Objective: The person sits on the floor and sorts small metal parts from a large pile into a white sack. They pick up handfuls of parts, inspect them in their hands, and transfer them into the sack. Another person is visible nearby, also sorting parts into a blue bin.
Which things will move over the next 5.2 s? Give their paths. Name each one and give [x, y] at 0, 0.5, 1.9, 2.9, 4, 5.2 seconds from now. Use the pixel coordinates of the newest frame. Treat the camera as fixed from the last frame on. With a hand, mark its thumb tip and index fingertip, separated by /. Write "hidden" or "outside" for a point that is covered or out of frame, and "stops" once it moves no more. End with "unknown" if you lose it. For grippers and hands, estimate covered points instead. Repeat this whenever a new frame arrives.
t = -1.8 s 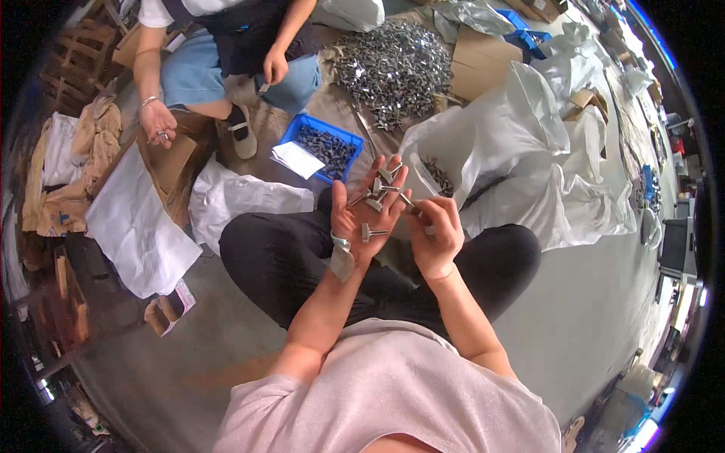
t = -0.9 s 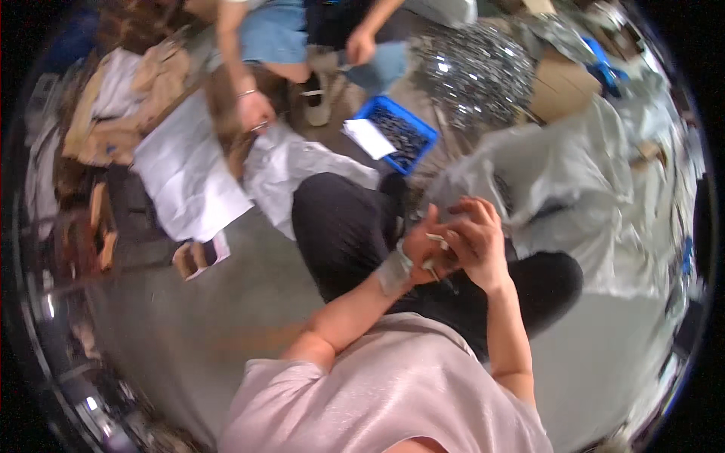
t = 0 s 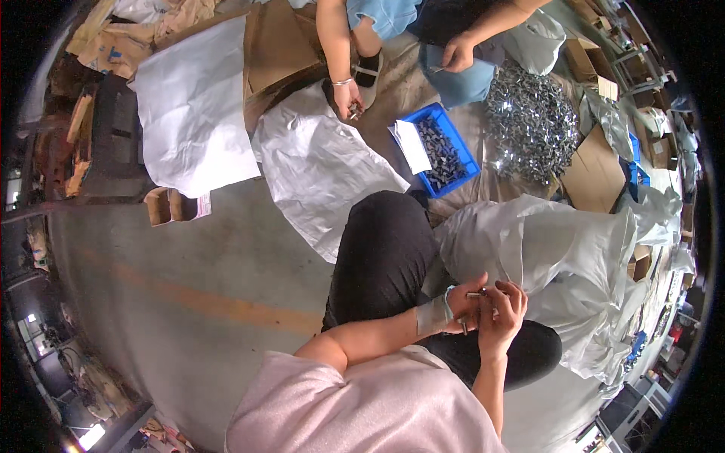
handful of metal T-bolts: [476, 306] [481, 313] [479, 309] [478, 307] [503, 320] [533, 317]
left hand: [481, 272]/[496, 296] [484, 279]/[512, 296] [479, 275]/[510, 288] [477, 278]/[507, 290] [518, 285]/[528, 297] [555, 325]/[555, 267]
right hand: [487, 299]/[492, 291] [496, 298]/[502, 293] [489, 302]/[495, 298] [487, 301]/[494, 296] [508, 331]/[520, 328] [554, 309]/[549, 268]

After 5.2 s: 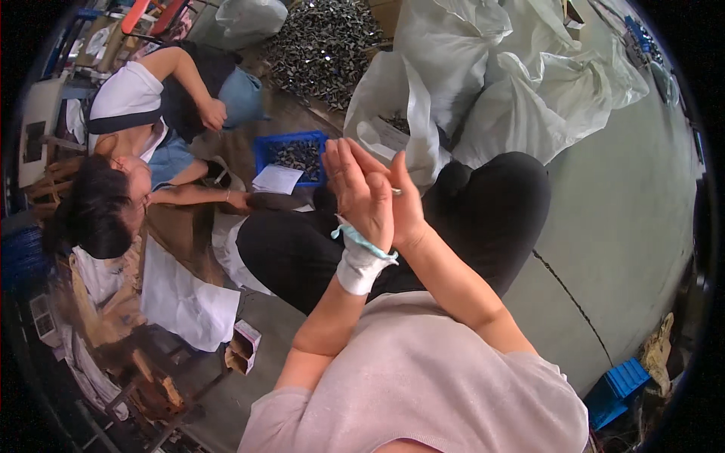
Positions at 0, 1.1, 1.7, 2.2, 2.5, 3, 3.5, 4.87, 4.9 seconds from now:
handful of metal T-bolts: [383, 189] [366, 205] [377, 157] [386, 118] hidden hidden hidden hidden hidden
small white woven sack: [393, 122] [393, 122] [393, 122] [393, 122] [394, 134] [382, 121] [380, 121] [371, 111] [371, 111]
left hand: [381, 176]/[339, 140] [364, 213]/[312, 174] [329, 191]/[285, 171] [332, 157]/[313, 149] [333, 118]/[315, 113] [325, 99]/[299, 90] [328, 96]/[314, 87] [308, 80]/[309, 72] [307, 79]/[310, 71]
right hand: [404, 150]/[345, 144] [400, 162]/[336, 169] [378, 123]/[348, 134] [379, 113]/[390, 111] [398, 163]/[401, 156] [399, 151]/[384, 125] [395, 139]/[382, 115] [390, 149]/[378, 126] [390, 150]/[378, 127]

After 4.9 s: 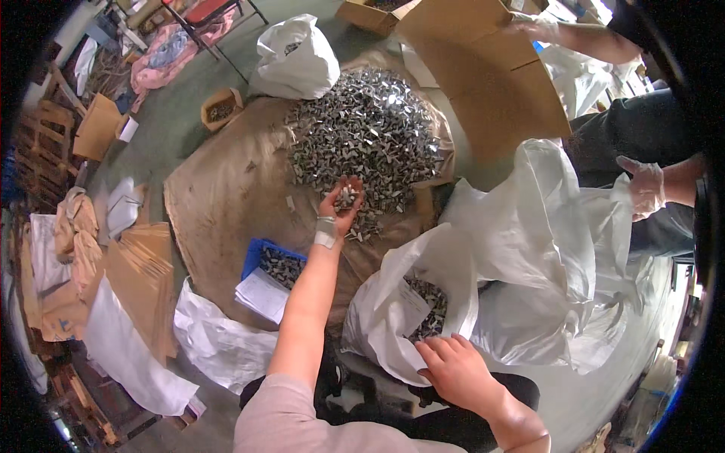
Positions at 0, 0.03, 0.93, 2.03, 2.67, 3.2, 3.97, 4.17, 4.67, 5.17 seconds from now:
handful of metal T-bolts: [346, 197] [346, 196] [348, 252] [349, 429] [354, 436] [351, 442] [351, 442] [351, 445] [340, 435] [339, 440]
left hand: [336, 189]/[341, 177] [336, 189]/[342, 177] [321, 248]/[344, 213] [323, 419]/[365, 400] [329, 415]/[366, 401] [320, 431]/[356, 408] [324, 422]/[360, 412] [322, 422]/[360, 416] [313, 423]/[350, 409] [306, 430]/[342, 409]
right hand: [424, 374]/[421, 345] [423, 374]/[420, 346] [413, 367]/[412, 349] [358, 446]/[356, 446] [374, 442]/[369, 444] [368, 448]/[373, 446] [379, 438]/[379, 434] [380, 441]/[382, 438] [369, 448]/[371, 445] [374, 439]/[379, 438]

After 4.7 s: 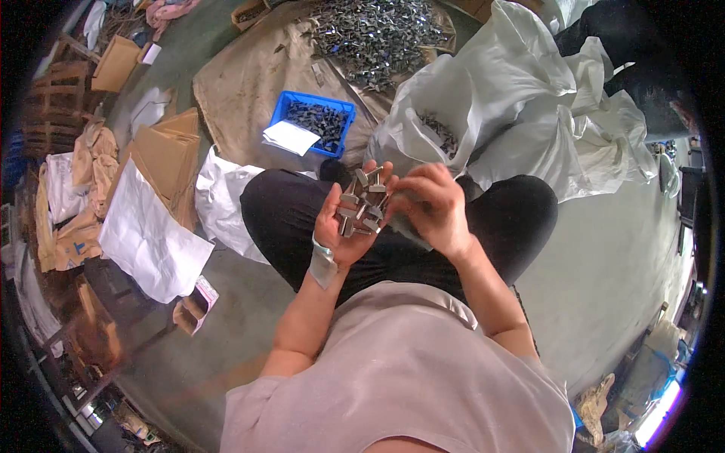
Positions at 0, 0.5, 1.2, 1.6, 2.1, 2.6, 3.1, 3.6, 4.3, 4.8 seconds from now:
handful of metal T-bolts: [362, 203] [362, 198] [357, 194] [354, 196] [350, 200] [350, 158] [380, 169] [376, 183] [368, 192] [367, 193]
left hand: [335, 181]/[373, 163] [328, 179]/[365, 157] [326, 180]/[360, 156] [321, 182]/[353, 161] [318, 189]/[346, 166] [364, 159]/[335, 138] [326, 183]/[315, 155] [358, 195]/[352, 168] [362, 221]/[369, 202] [359, 219]/[358, 196]
right hand: [394, 204]/[396, 186] [399, 200]/[404, 192] [378, 230]/[375, 216] [398, 210]/[399, 196] [398, 201]/[400, 182] [379, 146]/[343, 129] [416, 142]/[369, 128] [406, 152]/[359, 142] [398, 158]/[347, 154] [397, 160]/[345, 158]

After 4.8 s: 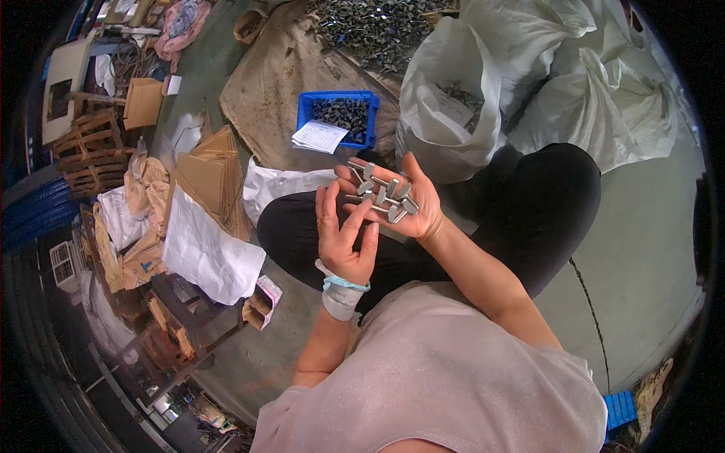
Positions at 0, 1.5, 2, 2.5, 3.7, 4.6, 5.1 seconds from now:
handful of metal T-bolts: [382, 191] hidden [348, 191] [347, 190] [338, 201] [352, 196] [390, 126]
right hand: [411, 150]/[351, 161] [393, 167]/[364, 171] [368, 203]/[377, 201] [360, 214]/[373, 204] [359, 230]/[370, 218] [365, 207]/[372, 193] [432, 158]/[437, 144]

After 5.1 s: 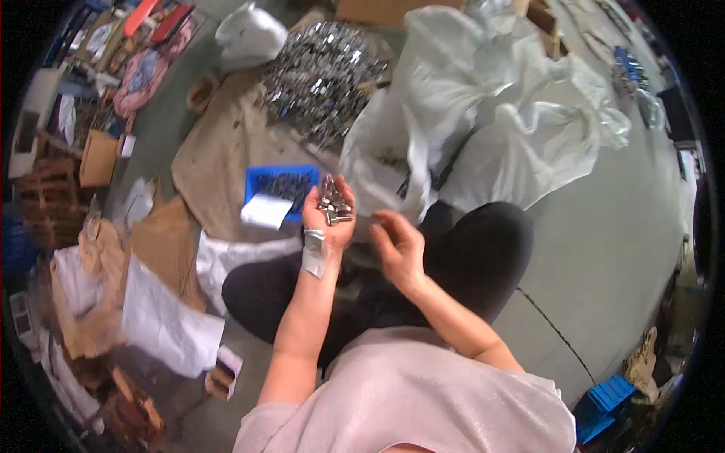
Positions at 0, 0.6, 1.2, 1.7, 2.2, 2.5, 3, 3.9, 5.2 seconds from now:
small white woven sack: [387, 164] [396, 179] [391, 178] [387, 180] [386, 181] [387, 181] [386, 181] [374, 187] [379, 171]
left hand: [315, 188]/[327, 177] [385, 163]/[389, 167] [391, 184]/[392, 178] [387, 187]/[394, 177] [344, 209]/[348, 187] [344, 198]/[344, 175] [343, 200]/[344, 176] [316, 175]/[310, 161] [359, 140]/[349, 119]
right hand: [372, 229]/[375, 217] [397, 157]/[396, 142] [406, 194]/[402, 190] [398, 180]/[393, 173] [393, 189]/[387, 182] [393, 190]/[386, 182] [393, 185]/[393, 182] [388, 177]/[379, 158] [405, 200]/[392, 173]

